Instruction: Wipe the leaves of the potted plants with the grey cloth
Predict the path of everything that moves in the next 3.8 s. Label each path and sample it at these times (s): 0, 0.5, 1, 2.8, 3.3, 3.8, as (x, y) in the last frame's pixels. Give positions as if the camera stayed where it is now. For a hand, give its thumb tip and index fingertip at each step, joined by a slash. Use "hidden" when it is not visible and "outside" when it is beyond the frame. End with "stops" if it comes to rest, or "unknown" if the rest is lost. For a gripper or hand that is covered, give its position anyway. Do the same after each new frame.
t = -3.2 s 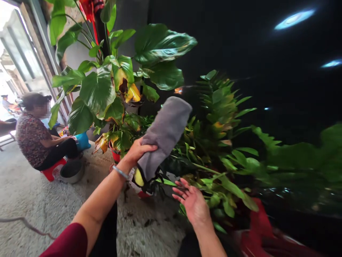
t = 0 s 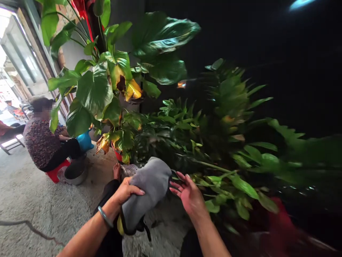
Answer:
grey cloth with yellow underside: (147, 189) (160, 190) (172, 191) (178, 195) (191, 184) (184, 149)
right hand: (185, 175)/(179, 173) (194, 187)/(190, 190) (203, 191)/(203, 194) (202, 189)/(205, 189) (200, 186)/(204, 188) (203, 183)/(200, 182)

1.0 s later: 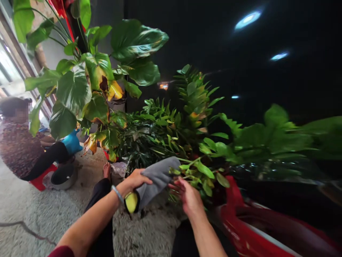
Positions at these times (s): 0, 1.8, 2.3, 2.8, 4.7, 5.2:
grey cloth with yellow underside: (154, 181) (157, 183) (167, 172) (161, 143) (138, 195) (136, 198)
left hand: (152, 185)/(153, 179) (161, 180)/(162, 175) (166, 176)/(166, 170) (154, 155)/(154, 150) (133, 197)/(135, 190) (128, 189)/(134, 187)
right hand: (178, 178)/(178, 181) (177, 176)/(180, 176) (176, 174)/(179, 175) (177, 171)/(176, 170) (173, 171)/(172, 172) (133, 205)/(136, 197)

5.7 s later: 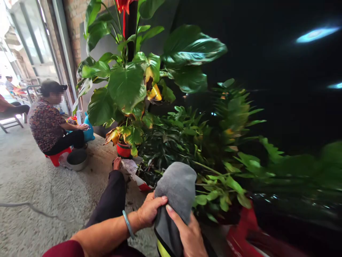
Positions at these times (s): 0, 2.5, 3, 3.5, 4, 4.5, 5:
grey cloth with yellow underside: (175, 202) (149, 174) (152, 177) (174, 186) (165, 183) (148, 167) (153, 169)
right hand: (167, 206)/(169, 201) (146, 159)/(143, 158) (156, 168)/(152, 166) (182, 174)/(176, 180) (171, 167)/(167, 171) (147, 156)/(146, 156) (151, 157)/(150, 157)

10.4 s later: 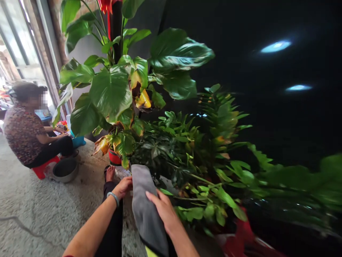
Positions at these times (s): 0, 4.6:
grey cloth with yellow underside: (148, 211) (174, 174)
left hand: (138, 183)/(141, 180) (130, 182)/(131, 168)
right hand: (149, 189)/(147, 188) (175, 170)/(173, 170)

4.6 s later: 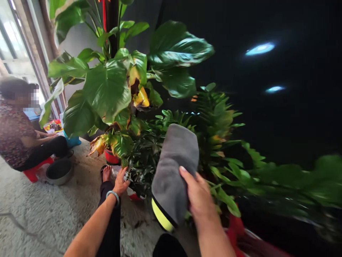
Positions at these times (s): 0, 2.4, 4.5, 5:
grey cloth with yellow underside: (174, 176) (156, 217) hidden hidden
left hand: (128, 183)/(128, 168) (145, 187)/(146, 180) (119, 168)/(118, 171) (120, 172)/(125, 180)
right hand: (175, 172)/(173, 171) (157, 195)/(152, 191) unknown

